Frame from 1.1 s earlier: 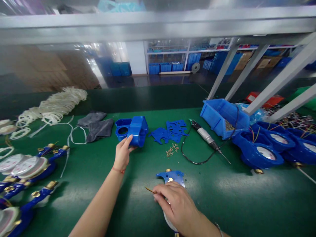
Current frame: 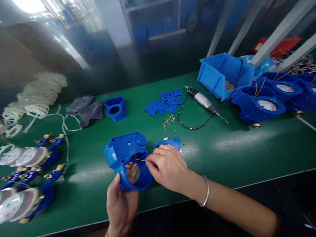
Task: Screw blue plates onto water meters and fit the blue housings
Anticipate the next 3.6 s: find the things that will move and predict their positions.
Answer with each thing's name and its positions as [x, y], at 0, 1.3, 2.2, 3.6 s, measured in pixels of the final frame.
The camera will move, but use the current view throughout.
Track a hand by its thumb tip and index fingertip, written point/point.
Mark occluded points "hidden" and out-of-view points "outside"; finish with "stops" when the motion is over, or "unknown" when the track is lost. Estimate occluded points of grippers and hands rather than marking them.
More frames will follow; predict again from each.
water meter with blue plate attached: [173, 153] [178, 173] [178, 173] [175, 166]
blue plastic housing: [128, 160] [155, 158] [158, 159] [175, 156]
left hand: [117, 171]/[128, 165] [159, 177]/[134, 151] [145, 147]/[147, 151] [155, 143]/[155, 146]
right hand: [146, 161]/[147, 163] [172, 138]/[158, 139] [175, 130]/[156, 145] [186, 139]/[183, 135]

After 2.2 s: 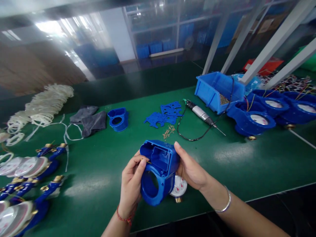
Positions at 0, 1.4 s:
water meter with blue plate attached: [178, 186] [175, 179]
blue plastic housing: [158, 171] [175, 169]
left hand: [146, 159]/[147, 162] [155, 155]/[155, 157]
right hand: [175, 143]/[156, 157] [185, 151]/[182, 146]

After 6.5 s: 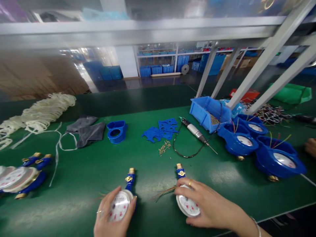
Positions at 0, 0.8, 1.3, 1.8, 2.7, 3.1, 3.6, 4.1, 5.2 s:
water meter with white dial and wires: [188, 199] [198, 192] stops
water meter with white dial and wires: [120, 205] [153, 204] stops
flat blue plate: hidden hidden hidden hidden [148, 133] [198, 148] [190, 169] [189, 170] [190, 172]

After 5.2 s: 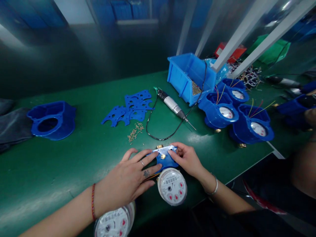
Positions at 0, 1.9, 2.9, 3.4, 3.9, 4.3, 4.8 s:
electric screwdriver: [172, 105] [294, 109] [291, 148] [282, 147] [292, 150] [288, 150] hidden
small brass screw: hidden hidden [159, 149] [159, 149] [159, 149] [160, 149] [165, 167]
left hand: [154, 182]/[164, 167] [139, 126]/[137, 122] [150, 151]/[154, 156] [151, 152]/[156, 155] [155, 154]/[159, 155] [153, 149]/[155, 156] [155, 156]/[161, 147]

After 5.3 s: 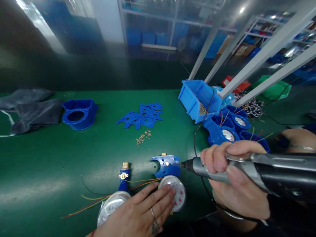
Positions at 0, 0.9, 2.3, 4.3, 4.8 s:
electric screwdriver: [252, 172] hidden [223, 169] hidden hidden
left hand: [166, 223]/[178, 202] [161, 217]/[177, 203] [163, 217]/[178, 201] [148, 151]/[158, 163] [153, 165]/[157, 181]

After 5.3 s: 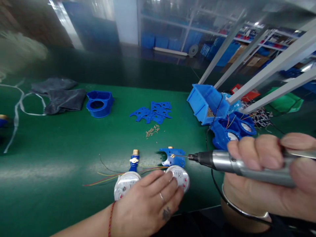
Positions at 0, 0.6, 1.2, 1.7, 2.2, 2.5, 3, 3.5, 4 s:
electric screwdriver: hidden [228, 136] [217, 141] [218, 143] [217, 144] [221, 144] [220, 127] [205, 124] [229, 129]
left hand: [173, 204]/[183, 189] [170, 204]/[181, 186] [171, 208]/[184, 190] [169, 207]/[184, 190] [171, 208]/[184, 190] [169, 206]/[184, 190] [172, 201]/[181, 191] [172, 192]/[178, 188] [145, 145]/[151, 146]

